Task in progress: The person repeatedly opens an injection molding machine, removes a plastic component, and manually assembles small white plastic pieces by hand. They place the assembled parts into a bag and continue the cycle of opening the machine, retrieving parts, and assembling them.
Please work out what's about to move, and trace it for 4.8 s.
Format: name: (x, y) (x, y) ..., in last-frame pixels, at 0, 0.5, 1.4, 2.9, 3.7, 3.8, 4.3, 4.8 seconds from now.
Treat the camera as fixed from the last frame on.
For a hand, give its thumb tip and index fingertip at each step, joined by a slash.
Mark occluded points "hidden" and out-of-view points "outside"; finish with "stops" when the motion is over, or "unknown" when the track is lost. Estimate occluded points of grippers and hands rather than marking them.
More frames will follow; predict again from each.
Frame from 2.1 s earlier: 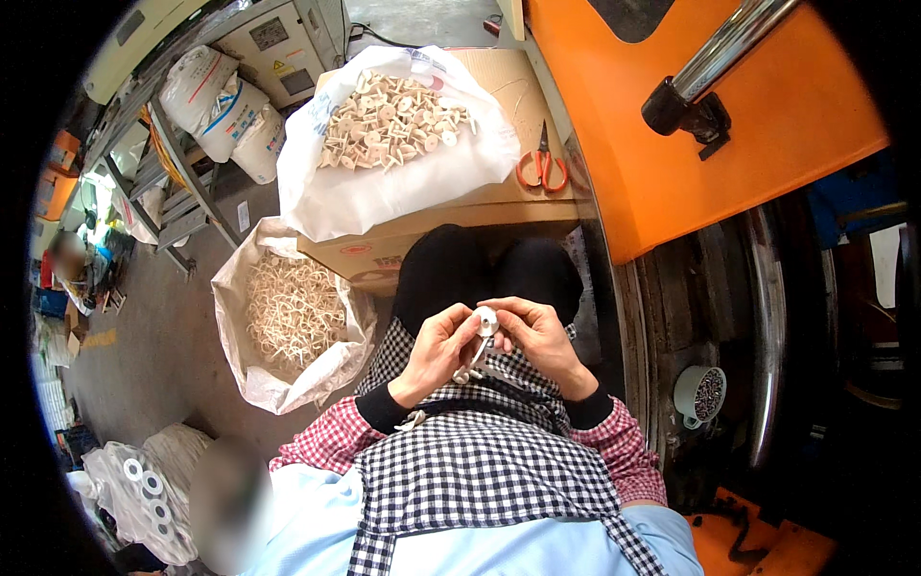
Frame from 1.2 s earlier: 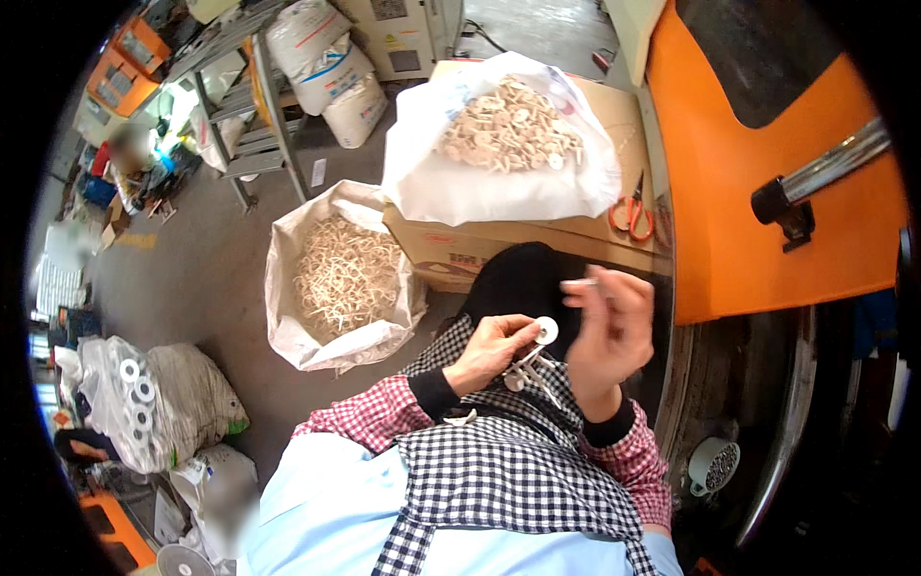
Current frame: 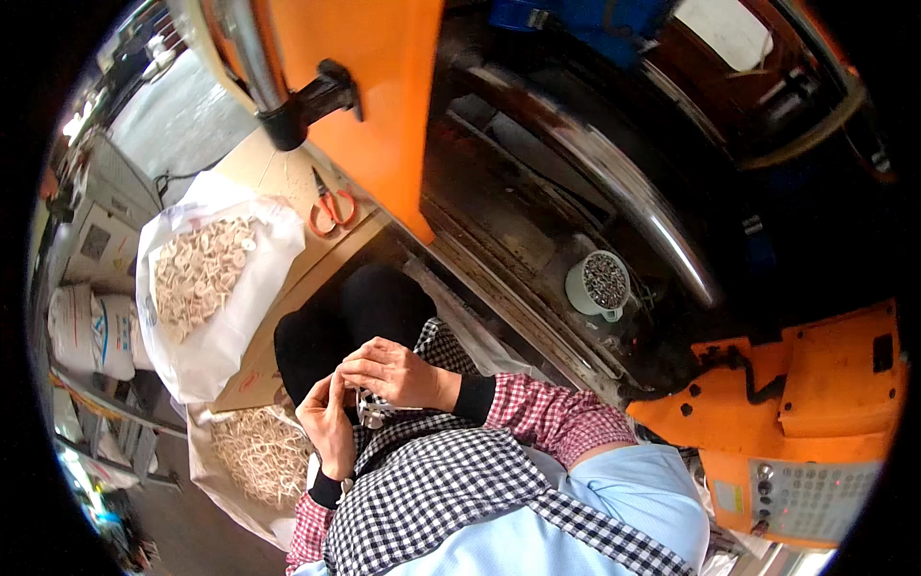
white plastic runner with round molded parts: (366, 405) (359, 400) (372, 414) (319, 439) hidden hidden hidden hidden
left hand: (335, 377)/(346, 374) (325, 369)/(334, 366) (353, 403)/(365, 391) (298, 409)/(318, 403) (301, 511)/(287, 519) (293, 513)/(270, 524) (362, 338)/(366, 340) (487, 349)/(483, 348)
right hand: (357, 383)/(347, 372) (607, 273)/(613, 266) (370, 366)/(350, 360) (326, 443)/(308, 430) (356, 427)/(344, 419) (357, 426)/(347, 418) (449, 379)/(455, 374) (726, 564)/(724, 570)

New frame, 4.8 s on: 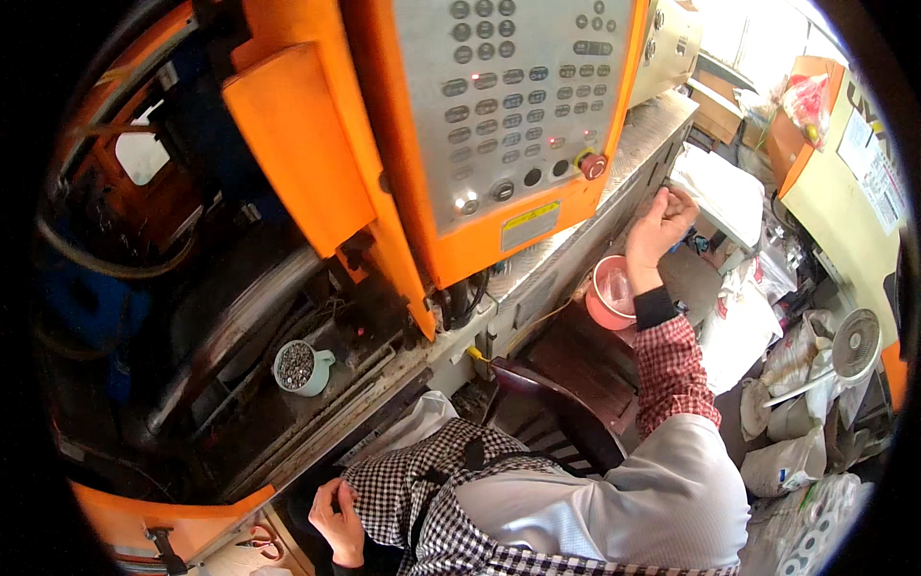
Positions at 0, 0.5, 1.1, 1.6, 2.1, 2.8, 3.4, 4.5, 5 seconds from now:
blue and white spray can with red nozzle: hidden (681, 223) (676, 233) (674, 232) (673, 230) (665, 221) (323, 476) (210, 392) (187, 227)
left hand: (339, 484)/(342, 484) (311, 420)/(311, 427) (268, 436)/(264, 445) (249, 459)/(248, 466) (254, 459)/(256, 468) (489, 412)/(472, 379) (370, 479)/(298, 446) (206, 363)/(155, 354) (170, 199)/(143, 194)
right hand: (659, 196)/(668, 196) (674, 235)/(689, 220) (679, 230)/(697, 211) (676, 225)/(695, 214) (678, 220)/(695, 218) (725, 217)/(742, 186) (355, 493)/(272, 410) (326, 401)/(283, 338) (359, 202)/(350, 156)

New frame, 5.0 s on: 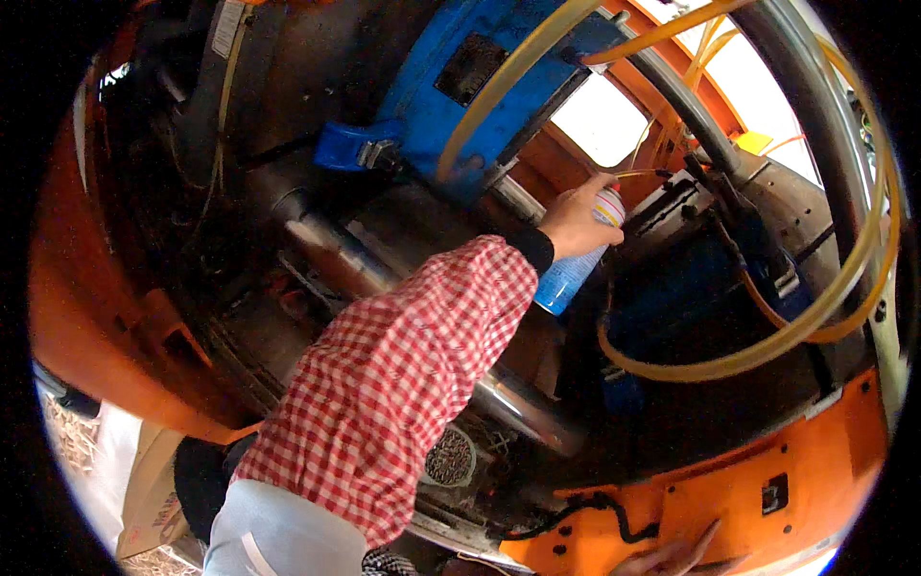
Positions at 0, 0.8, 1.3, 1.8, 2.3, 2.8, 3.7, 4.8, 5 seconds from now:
blue and white spray can with red nozzle: (578, 259) (622, 234) (617, 233) (609, 247) (589, 258) (626, 239) (570, 553) hidden hidden
left hand: (614, 235)/(610, 181) (656, 213)/(653, 170) (651, 213)/(643, 169) (648, 224)/(641, 175) (627, 242)/(628, 191) (663, 213)/(657, 164) (579, 519)/outside (436, 568)/(474, 566) unknown
right hand: (686, 544)/(717, 529) (670, 555)/(696, 534) (672, 552)/(695, 540) (669, 552)/(693, 540) (671, 553)/(689, 540) (661, 562)/(680, 550) outside (626, 552)/(635, 565) (625, 560)/(634, 565)

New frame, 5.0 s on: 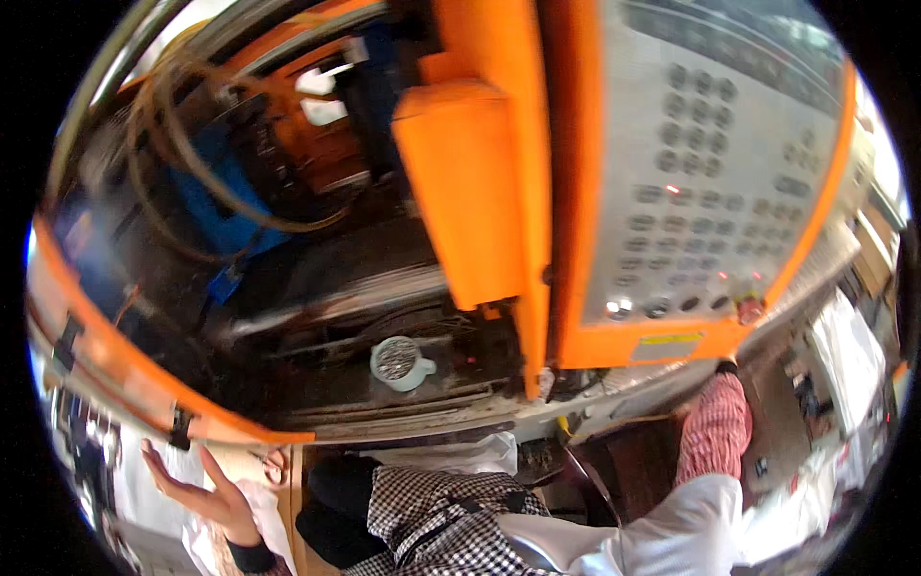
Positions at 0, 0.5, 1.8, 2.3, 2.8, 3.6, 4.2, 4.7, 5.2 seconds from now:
orange sliding machine door with windows: (108, 367) (117, 354) (106, 388) (108, 411) (109, 422) (112, 432) (147, 381) (242, 304) (278, 348)
left hand: (191, 450)/(143, 452) (164, 408)/(167, 407) (198, 439)/(205, 452) (196, 444)/(200, 456) (199, 447)/(200, 459) (199, 447)/(205, 459) (199, 437)/(201, 437) (295, 445)/(290, 441) (558, 423)/(538, 389)
right hand: (736, 318)/(752, 314) (631, 365)/(634, 354) (302, 204)/(305, 188) (297, 188)/(294, 169) (287, 172)/(283, 151) (283, 158)/(280, 136) (315, 305)/(315, 302) (390, 544)/(396, 533) (384, 535)/(388, 527)

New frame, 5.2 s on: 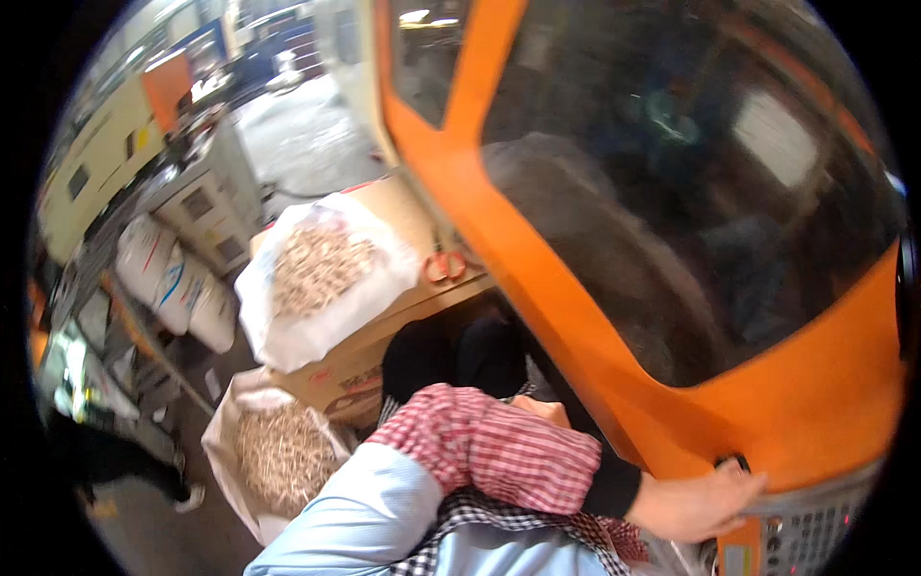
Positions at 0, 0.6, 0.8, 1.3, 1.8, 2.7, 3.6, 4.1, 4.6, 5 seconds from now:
orange sliding machine door with windows: (648, 245) (521, 164) stops
white plastic runner with round molded parts: hidden hidden hidden (340, 272) (329, 352) (365, 391) (307, 372) (330, 363) (326, 379) (328, 376)
left hand: (737, 523)/(750, 496) (748, 560)/(781, 508) (610, 406)/(622, 377) (344, 377)/(357, 382) (334, 362)/(345, 366) (364, 403)/(372, 405) (310, 389)/(308, 391) (324, 373)/(320, 367) (320, 382)/(331, 378) (327, 381)/(334, 379)
right hand: (488, 422)/(495, 420) (436, 363)/(440, 354) (386, 311)/(385, 301) (343, 278)/(340, 274) (360, 352)/(347, 331) (368, 344)/(358, 352) (334, 277)/(344, 306) (326, 354)/(319, 347) (344, 398)/(322, 375) (354, 377)/(344, 372)

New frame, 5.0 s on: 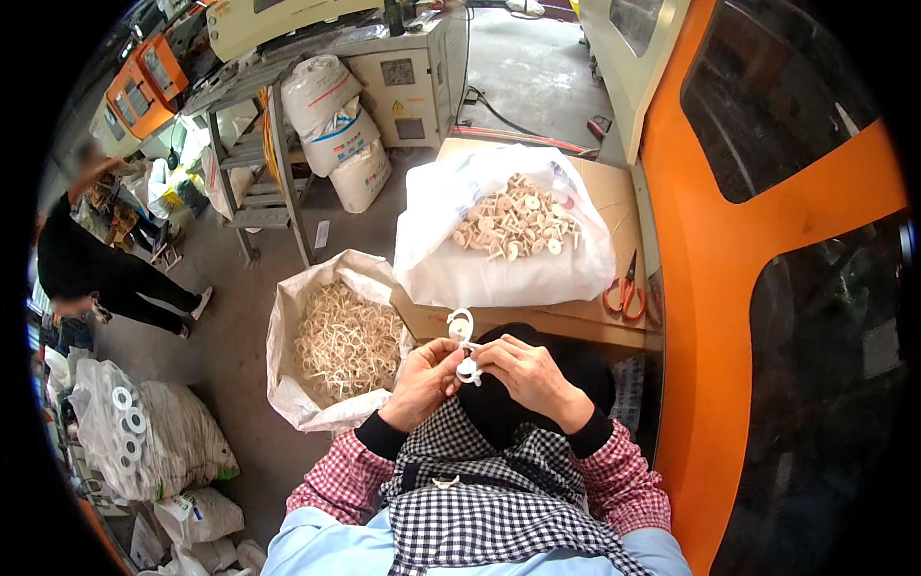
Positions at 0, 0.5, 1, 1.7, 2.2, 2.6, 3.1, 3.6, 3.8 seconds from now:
white plastic runner with round molded parts: (465, 347) (471, 351) (476, 351) (440, 329) (437, 319) (474, 336) (468, 335) (509, 371) (496, 377)
small white plastic disc with stem: (468, 372) (468, 373) (482, 366) (477, 350) hidden hidden hidden hidden hidden
left hand: (459, 349)/(467, 350) (464, 349)/(474, 352) (467, 350)/(473, 352) (438, 343)/(437, 338) (441, 335)/(440, 332) (449, 343)/(446, 324) (453, 343)/(459, 359) (474, 372)/(480, 372) (453, 380)/(458, 376)
right hand: (491, 368)/(486, 359) (491, 369)/(474, 359) (487, 375)/(484, 359) (483, 346)/(474, 354) (500, 252)/(509, 237) (485, 335)/(480, 326) (478, 357)/(473, 352) (502, 360)/(495, 370) (518, 353)/(505, 358)

